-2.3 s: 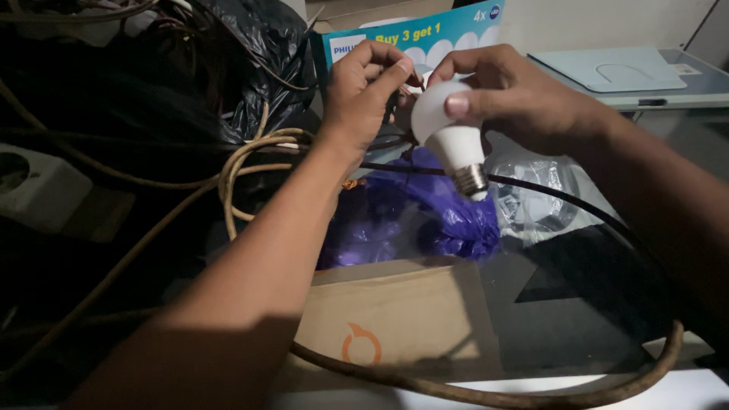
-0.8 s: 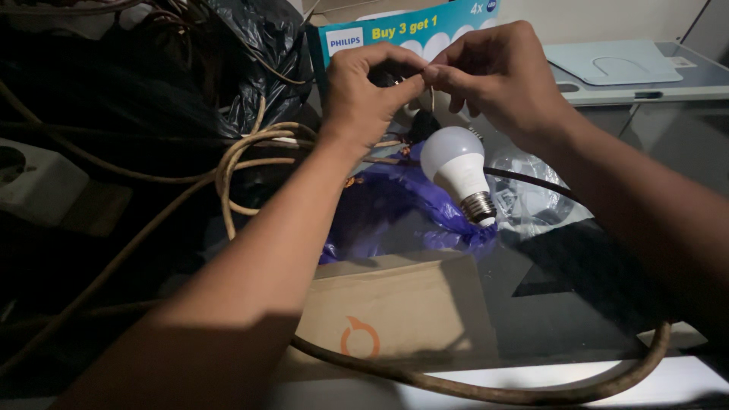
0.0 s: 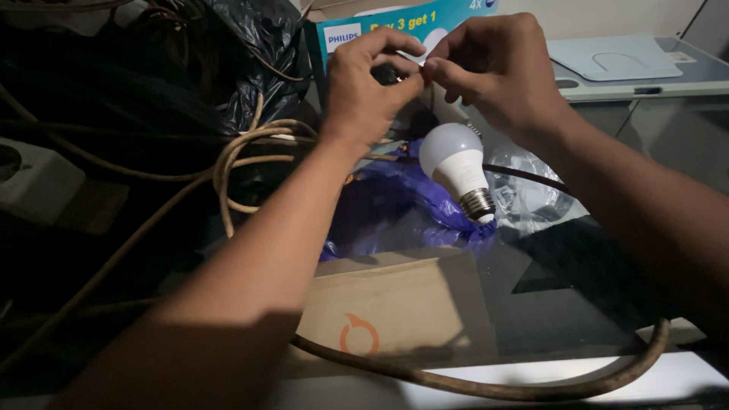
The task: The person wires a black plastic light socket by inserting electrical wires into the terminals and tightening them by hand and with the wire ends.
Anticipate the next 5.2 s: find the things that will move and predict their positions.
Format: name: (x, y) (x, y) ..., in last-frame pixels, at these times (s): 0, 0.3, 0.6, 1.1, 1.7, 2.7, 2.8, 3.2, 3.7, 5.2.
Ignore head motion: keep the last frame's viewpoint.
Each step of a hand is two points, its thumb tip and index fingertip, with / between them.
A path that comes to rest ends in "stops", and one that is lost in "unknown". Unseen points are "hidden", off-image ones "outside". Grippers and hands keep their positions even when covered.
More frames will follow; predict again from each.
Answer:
black plastic light socket: (387, 74) (389, 74) (389, 73) (392, 72) (391, 73) (397, 71) (398, 72) (398, 78) (397, 68) (403, 69)
left hand: (421, 76)/(418, 49) (426, 76)/(411, 42) (427, 74)/(410, 43) (431, 72)/(421, 59) (428, 72)/(421, 67) (433, 62)/(421, 59) (432, 68)/(423, 68) (436, 75)/(413, 66) (434, 73)/(401, 49) (432, 85)/(417, 49)
right hand: (430, 64)/(434, 65) (433, 67)/(433, 69) (433, 62)/(434, 67) (434, 57)/(438, 61) (435, 59)/(434, 60) (438, 56)/(439, 56) (438, 57)/(440, 57) (438, 65)/(438, 58) (449, 48)/(449, 46) outside

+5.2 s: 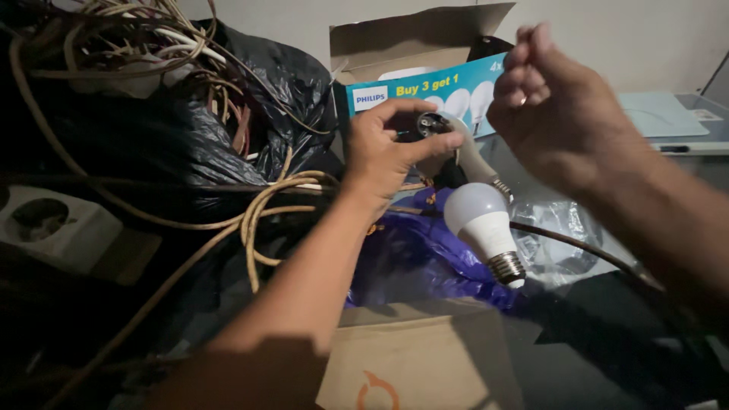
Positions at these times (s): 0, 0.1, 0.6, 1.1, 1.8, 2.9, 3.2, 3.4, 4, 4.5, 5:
black plastic light socket: (424, 128) (425, 128) (426, 129) (427, 123) (420, 119) (413, 119) stops
beige electrical wire: (454, 151) (453, 153) (453, 153) (456, 146) (453, 144) (444, 141) stops
left hand: (453, 143)/(438, 110) (447, 146)/(437, 112) (452, 144)/(435, 112) (452, 139)/(435, 110) (443, 124)/(412, 105) (396, 99)/(410, 96) (398, 102)/(411, 97) (397, 102)/(409, 98) (397, 99)/(410, 97) (397, 99)/(404, 100) (396, 100)/(413, 100)
right hand: (544, 22)/(526, 40) (543, 24)/(534, 35) (501, 83)/(495, 74) (496, 94)/(488, 94) (472, 118)/(465, 126) (454, 131)/(451, 135) (487, 95)/(484, 106) (493, 93)/(492, 100) (466, 111)/(464, 116) (478, 104)/(471, 111) (477, 104)/(474, 111)

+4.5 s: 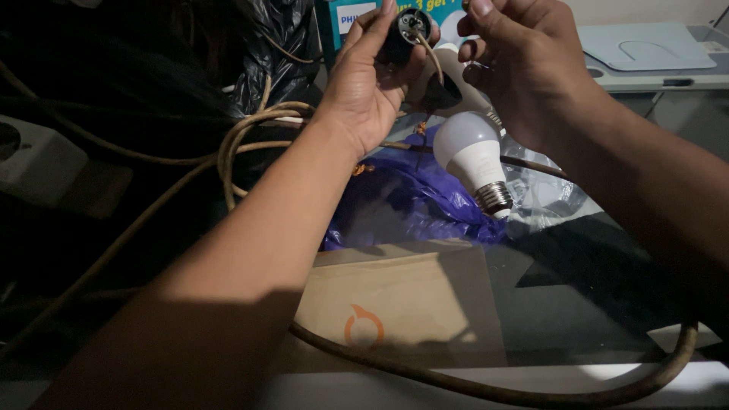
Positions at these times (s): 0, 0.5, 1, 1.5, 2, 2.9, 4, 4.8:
black plastic light socket: (404, 34) (400, 36) (406, 34) (408, 40) (414, 39) (414, 47) (399, 57) (400, 55)
beige electrical wire: (435, 58) (436, 57) (440, 54) (436, 62) (442, 61) (438, 67) (426, 76) (428, 71)
left hand: (385, 10)/(394, 14) (383, 8)/(403, 12) (390, 13)/(417, 18) (388, 9)/(421, 9) (399, 11)/(411, 18) (402, 11)/(414, 18) (382, 7)/(401, 35) (386, 3)/(401, 35)
right hand: (475, 11)/(468, 22) (475, 12)/(471, 22) (476, 9)/(471, 18) (468, 11)/(465, 14) (457, 12)/(454, 19) (456, 18)/(453, 27) (460, 29)/(457, 37) (451, 25)/(447, 36)

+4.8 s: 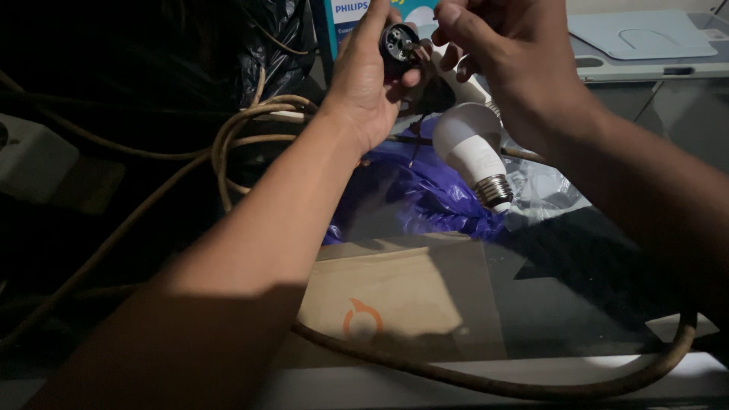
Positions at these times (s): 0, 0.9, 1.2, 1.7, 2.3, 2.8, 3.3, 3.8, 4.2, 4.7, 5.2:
black plastic light socket: (398, 47) (395, 44) (396, 39) (404, 24) (404, 21) (401, 22) (401, 23) (399, 26) (402, 27) stops
beige electrical wire: (426, 64) (432, 54) (433, 47) (439, 49) (444, 51) (443, 53) (444, 60) stops
left hand: outside/(398, 27) (384, 5)/(410, 13) (397, 33)/(406, 14) (421, 37)/(415, 3) (432, 42)/(410, 7) (434, 38)/(406, 11) (438, 47)/(408, 5) stops
right hand: (449, 16)/(445, 27) (443, 18)/(443, 27) (459, 11)/(458, 25) (452, 15)/(448, 34) (451, 10)/(450, 36) (457, 9)/(450, 22) (456, 12)/(451, 24) (450, 22)/(446, 31) (451, 26)/(450, 34) (442, 33)/(446, 35) (449, 26)/(452, 24)

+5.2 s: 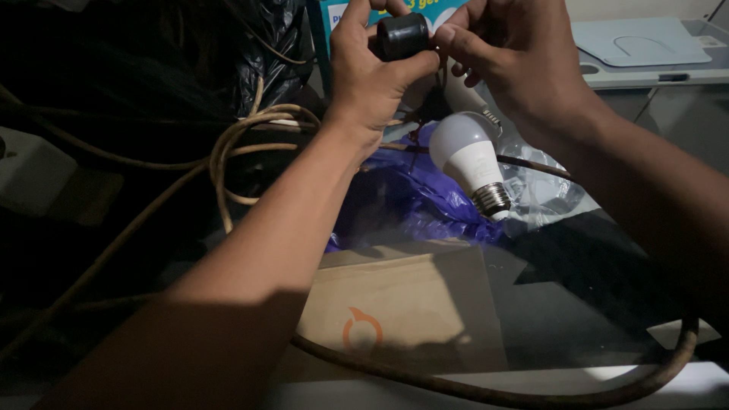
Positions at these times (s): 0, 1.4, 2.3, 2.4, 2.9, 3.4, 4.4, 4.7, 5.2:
left hand: (438, 59)/(407, 18) (437, 56)/(408, 3) (441, 58)/(410, 16) (439, 59)/(408, 18) (439, 60)/(410, 17) (439, 52)/(406, 17) (440, 52)/(402, 15) (441, 56)/(406, 14) (437, 59)/(400, 23)
right hand: (445, 35)/(448, 33) (446, 32)/(445, 29) (443, 39)/(446, 49) (441, 37)/(441, 45) (443, 38)/(449, 42) (446, 35)/(449, 44) (442, 36)/(448, 34) (447, 37)/(447, 35) (447, 41)/(444, 40)

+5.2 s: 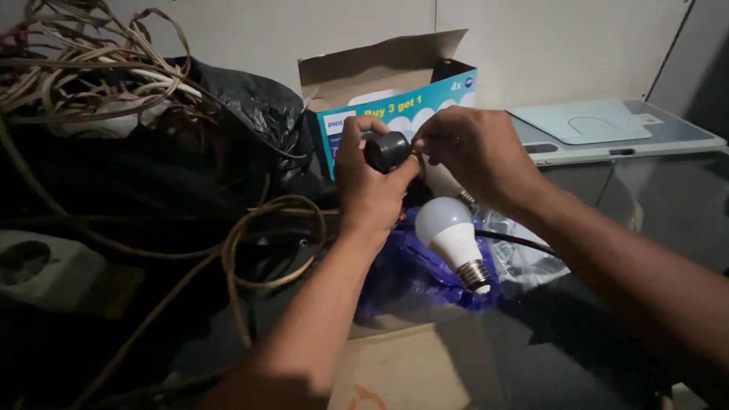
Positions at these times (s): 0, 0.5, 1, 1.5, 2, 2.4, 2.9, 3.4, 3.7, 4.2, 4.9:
beige electrical wire: (420, 166) (415, 145) (418, 154) (420, 156) (423, 162) (418, 157) (420, 161) (419, 163) (420, 164) (423, 165) (426, 170)

